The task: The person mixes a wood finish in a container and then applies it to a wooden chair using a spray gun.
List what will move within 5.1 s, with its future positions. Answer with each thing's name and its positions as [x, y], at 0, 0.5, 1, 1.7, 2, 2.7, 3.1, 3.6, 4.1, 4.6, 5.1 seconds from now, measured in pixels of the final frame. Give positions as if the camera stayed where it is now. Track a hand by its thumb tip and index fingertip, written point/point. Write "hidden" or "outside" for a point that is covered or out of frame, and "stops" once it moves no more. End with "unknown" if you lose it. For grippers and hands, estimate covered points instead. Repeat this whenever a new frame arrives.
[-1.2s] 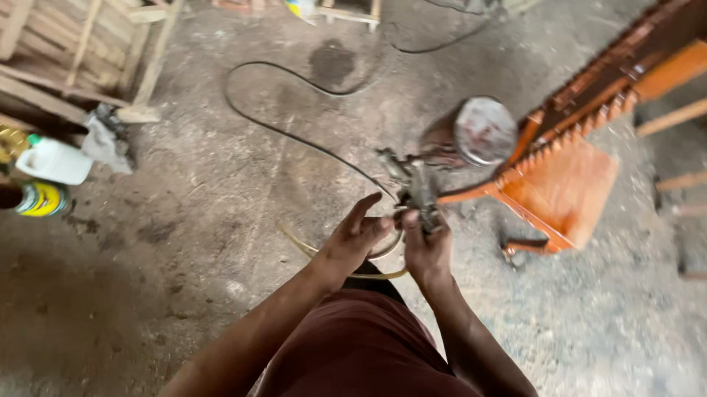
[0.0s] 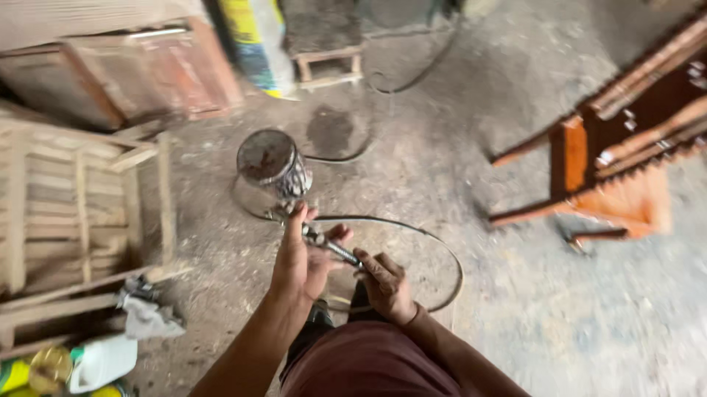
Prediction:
metal spray gun with paint cup: [285, 193] [385, 92] outside outside outside [509, 4] outside outside outside outside [436, 37]
long black and yellowish air hose: [392, 222] [445, 163] [469, 6] outside outside [527, 6] outside outside outside [491, 14] [425, 151]
left hand: [305, 207]/[314, 212] [393, 111]/[387, 104] [452, 20]/[445, 30] outside outside [515, 10]/[515, 13] [528, 1]/[527, 4] outside outside outside/[469, 10] [437, 52]/[434, 65]
right hand: [357, 273]/[361, 251] [389, 168]/[401, 148] [460, 51]/[475, 26] outside [547, 8]/outside [508, 28]/[497, 17] [538, 16]/[543, 9] outside [505, 9]/[512, 6] [484, 56]/[488, 55] [458, 143]/[464, 142]

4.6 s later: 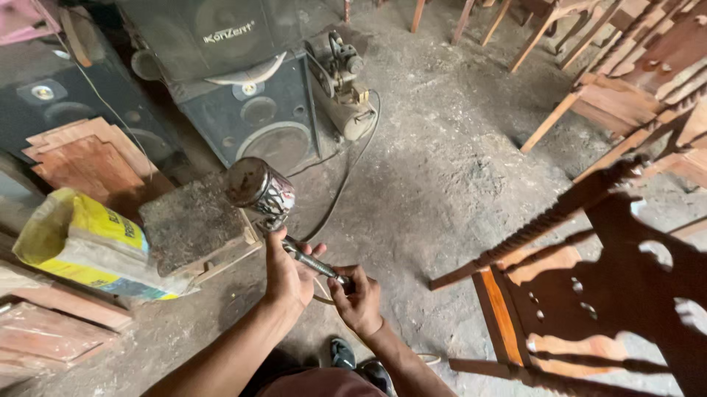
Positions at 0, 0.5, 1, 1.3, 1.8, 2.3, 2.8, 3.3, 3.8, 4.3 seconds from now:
metal spray gun with paint cup: [271, 207] [251, 310] outside outside outside outside hidden outside outside outside
long black and yellowish air hose: [323, 223] outside outside outside [273, 344] [273, 344] [273, 344] [273, 344] [273, 344] hidden
left hand: [283, 231]/[291, 235] [258, 339]/[268, 332] outside outside outside outside unknown
right hand: [333, 279]/[338, 273] [347, 386]/[356, 378] outside outside outside outside unknown

